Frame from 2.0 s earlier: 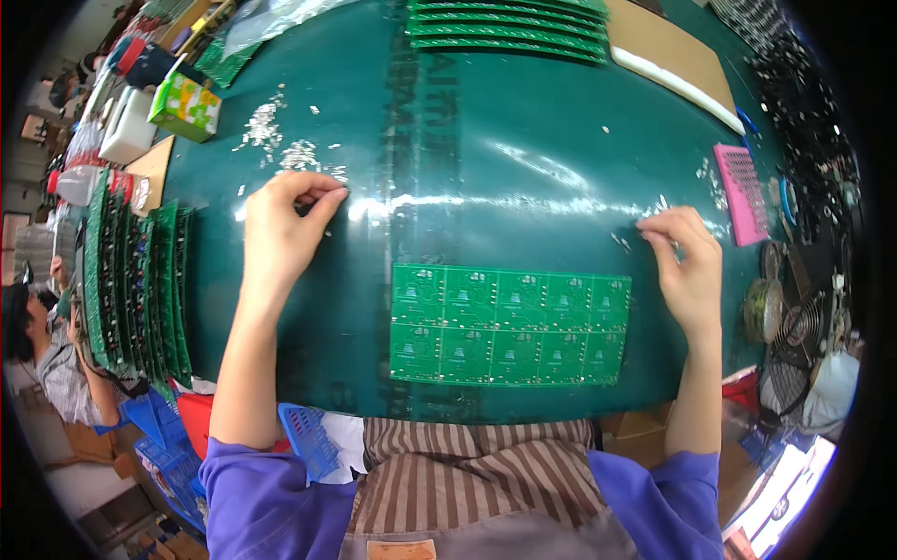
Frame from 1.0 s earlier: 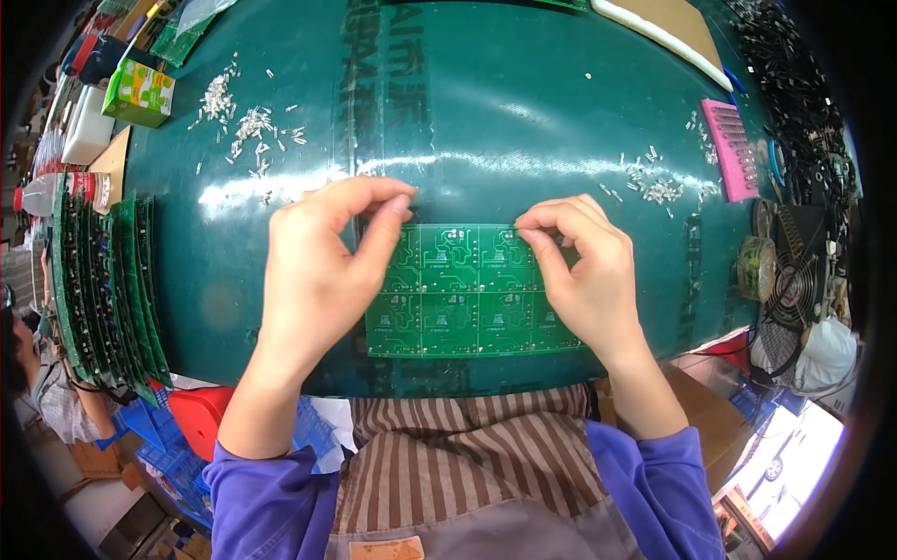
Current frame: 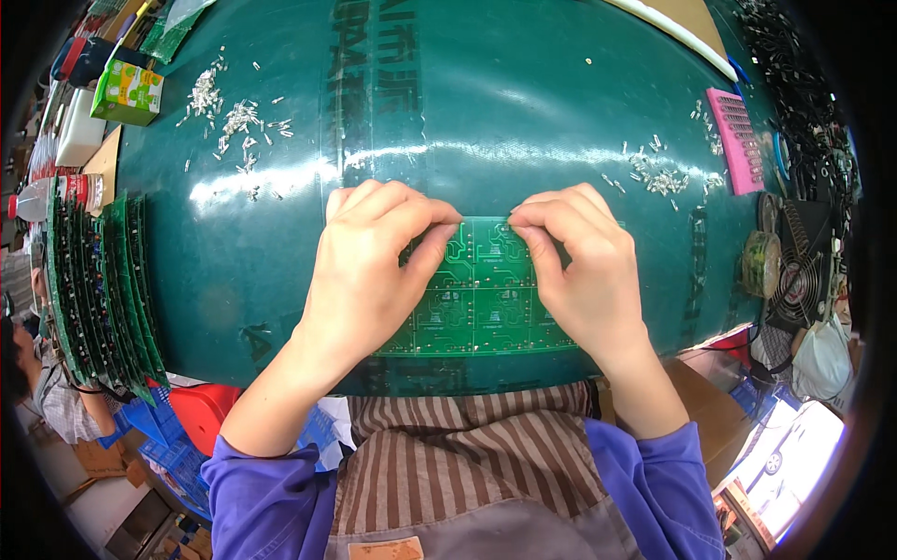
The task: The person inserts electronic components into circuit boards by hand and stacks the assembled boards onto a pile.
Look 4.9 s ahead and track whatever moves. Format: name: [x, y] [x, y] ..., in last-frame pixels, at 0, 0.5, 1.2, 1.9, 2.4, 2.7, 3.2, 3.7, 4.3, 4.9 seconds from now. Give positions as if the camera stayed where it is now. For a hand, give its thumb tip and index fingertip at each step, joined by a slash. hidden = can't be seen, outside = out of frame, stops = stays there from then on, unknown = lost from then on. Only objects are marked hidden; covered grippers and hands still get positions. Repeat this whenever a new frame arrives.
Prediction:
left hand: [437, 231]/[445, 220] [435, 229]/[443, 220] [431, 228]/[438, 216] [428, 227]/[434, 218] [431, 232]/[435, 220] [434, 233]/[440, 224] [432, 235]/[436, 227] [312, 205]/[308, 188] [272, 198]/[265, 191] [380, 237]/[386, 221]
right hand: [529, 227]/[526, 221] [527, 229]/[528, 221] [611, 179]/[618, 175] [597, 225]/[599, 220] [583, 228]/[584, 224] [584, 225]/[586, 220] [577, 223]/[581, 220] [588, 223]/[590, 221] [580, 220]/[583, 220] [579, 226]/[578, 216]

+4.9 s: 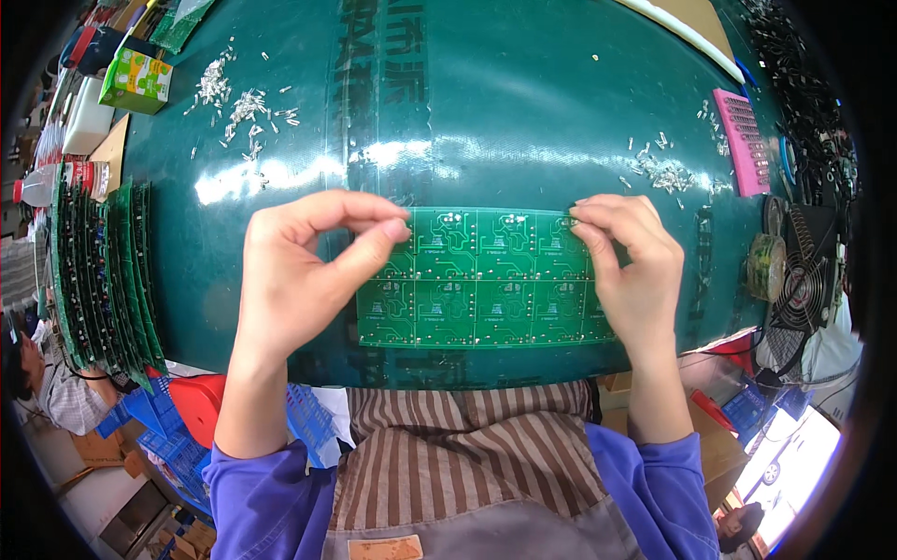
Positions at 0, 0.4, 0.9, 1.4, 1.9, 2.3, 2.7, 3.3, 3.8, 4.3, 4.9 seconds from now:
left hand: [384, 227]/[390, 211] [391, 220]/[391, 210] [376, 216]/[376, 206] [382, 218]/[385, 207] [383, 222]/[395, 214] [376, 222]/[381, 217] [378, 225]/[382, 217] [354, 224]/[362, 209] [266, 185]/[256, 186] [269, 200]/[261, 197] [277, 185]/[282, 168]
right hand: [584, 222]/[583, 212] [628, 183]/[637, 177] [641, 199]/[645, 194] [623, 237]/[624, 232] [631, 221]/[632, 216] [625, 220]/[626, 216] [627, 221]/[626, 216] [628, 222]/[627, 218] [631, 227]/[632, 219] [652, 174]/[651, 159] [572, 262]/[577, 258]

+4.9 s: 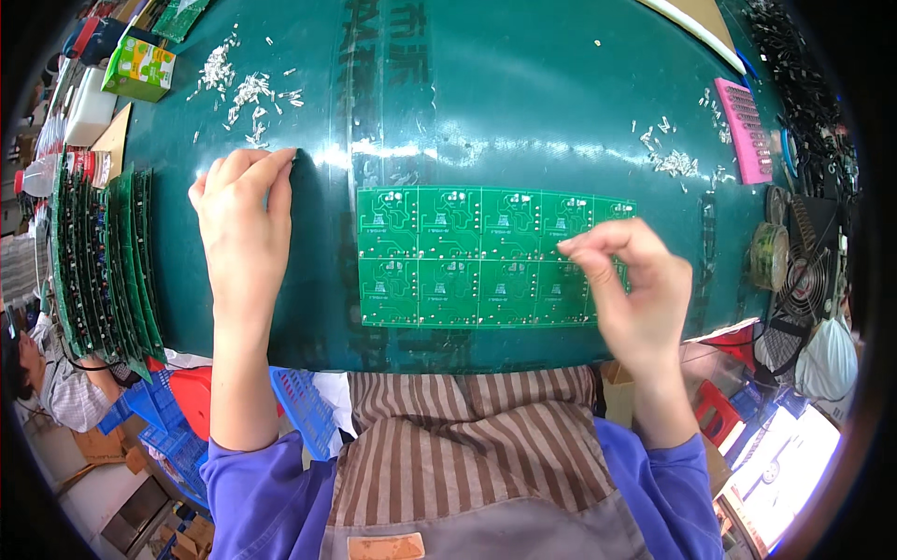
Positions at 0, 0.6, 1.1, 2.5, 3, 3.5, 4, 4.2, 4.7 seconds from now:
left hand: [282, 166]/[286, 150] [446, 265]/[452, 257] [457, 271]/[468, 263] [437, 263]/[441, 256] [444, 264]/[449, 261] [444, 273]/[457, 263] [442, 267]/[453, 265] [442, 270]/[455, 267] [339, 206]/[331, 194]
right hand: [579, 244]/[584, 240] [538, 251]/[551, 253] [537, 248]/[553, 251] [665, 164]/[667, 160] [636, 244]/[640, 239] [585, 263]/[588, 260] [591, 265]/[593, 261] stops

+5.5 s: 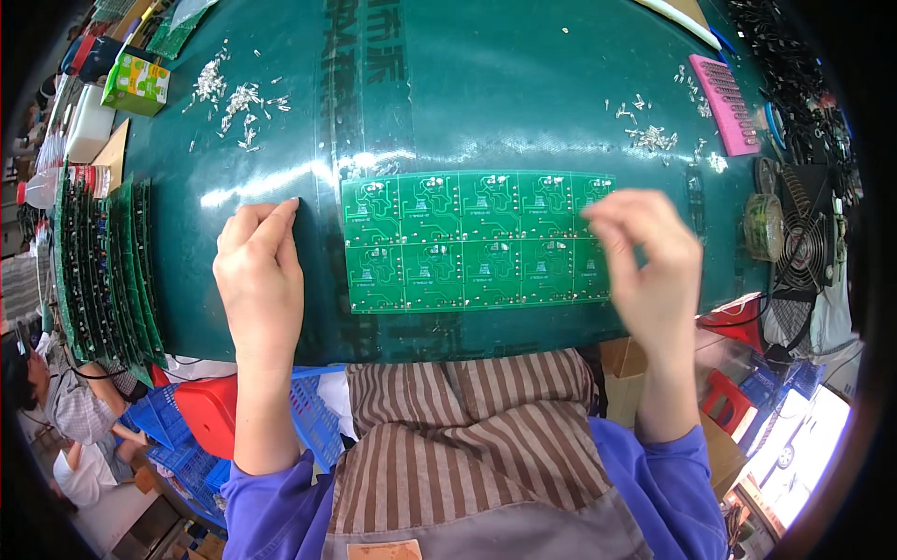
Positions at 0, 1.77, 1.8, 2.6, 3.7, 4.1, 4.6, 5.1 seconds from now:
green circuit board panel: [485, 241] [485, 241] [485, 241] [485, 241] [485, 241] [491, 238] [473, 186] [471, 11]
green circuit board panel: [60, 263] [60, 263] [60, 263] [60, 263] [61, 243] [67, 242] [67, 252] [63, 237]
left hand: [286, 215]/[288, 200] [373, 255]/[372, 247] [373, 255]/[372, 247] [368, 257]/[372, 252] [62, 299]/[60, 292] [77, 306]/[61, 291] [84, 307]/[45, 288] [101, 330]/[27, 296]
right hand: [607, 218]/[606, 207] [640, 219]/[642, 213] [636, 224]/[638, 220] [620, 242]/[620, 236] [620, 242]/[619, 236] [614, 258]/[622, 222] [559, 235]/[521, 106] [546, 57]/outside

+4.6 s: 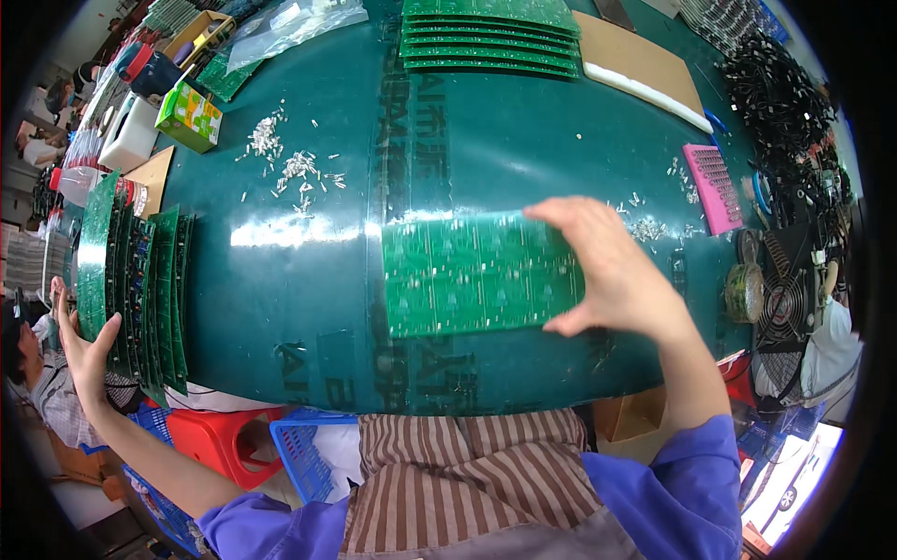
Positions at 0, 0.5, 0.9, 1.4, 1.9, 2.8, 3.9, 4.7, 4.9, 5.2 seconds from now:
green circuit board panel: [491, 273] [497, 111] [496, 109] [501, 114] stops
green circuit board panel: [95, 259] [109, 249] [447, 313] [501, 311] [515, 312] stops
left hand: [104, 316]/[64, 284] [132, 346]/[54, 288] [376, 410]/[369, 282] [426, 409]/[452, 298] [424, 377]/[441, 291] [331, 181]/[317, 185] [474, 266]/[475, 255] [476, 264]/[478, 254] unknown
right hand: [556, 313]/[533, 210] [555, 155]/[535, 71] [551, 152]/[533, 61] [607, 181]/[607, 140] [624, 217]/[626, 204] [601, 199]/[607, 189] [546, 260]/[542, 255] stops

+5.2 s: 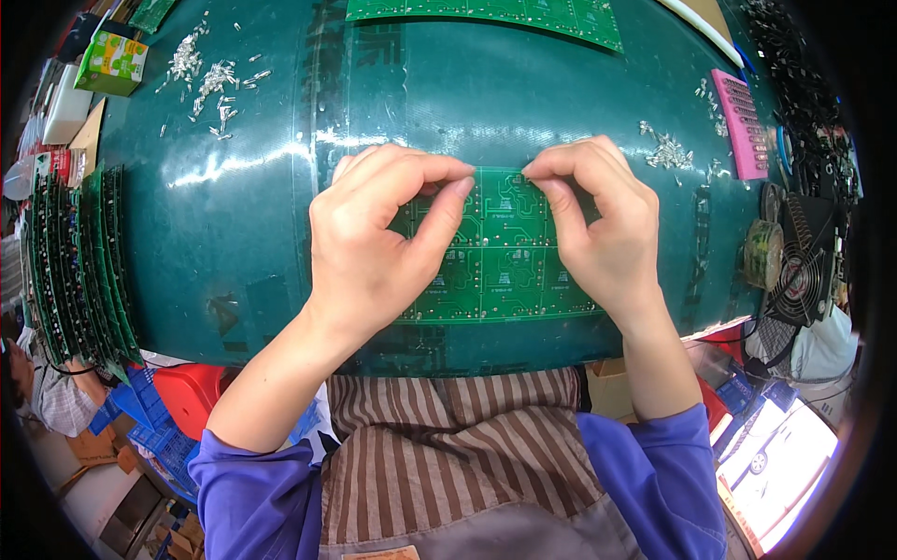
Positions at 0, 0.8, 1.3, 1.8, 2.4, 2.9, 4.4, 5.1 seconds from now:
left hand: [451, 183]/[454, 169] [447, 188]/[452, 175] [442, 173]/[438, 162] [440, 172]/[437, 161] [431, 171]/[443, 161] [430, 178]/[447, 170] [250, 124]/[242, 118] [284, 154]/[285, 134]

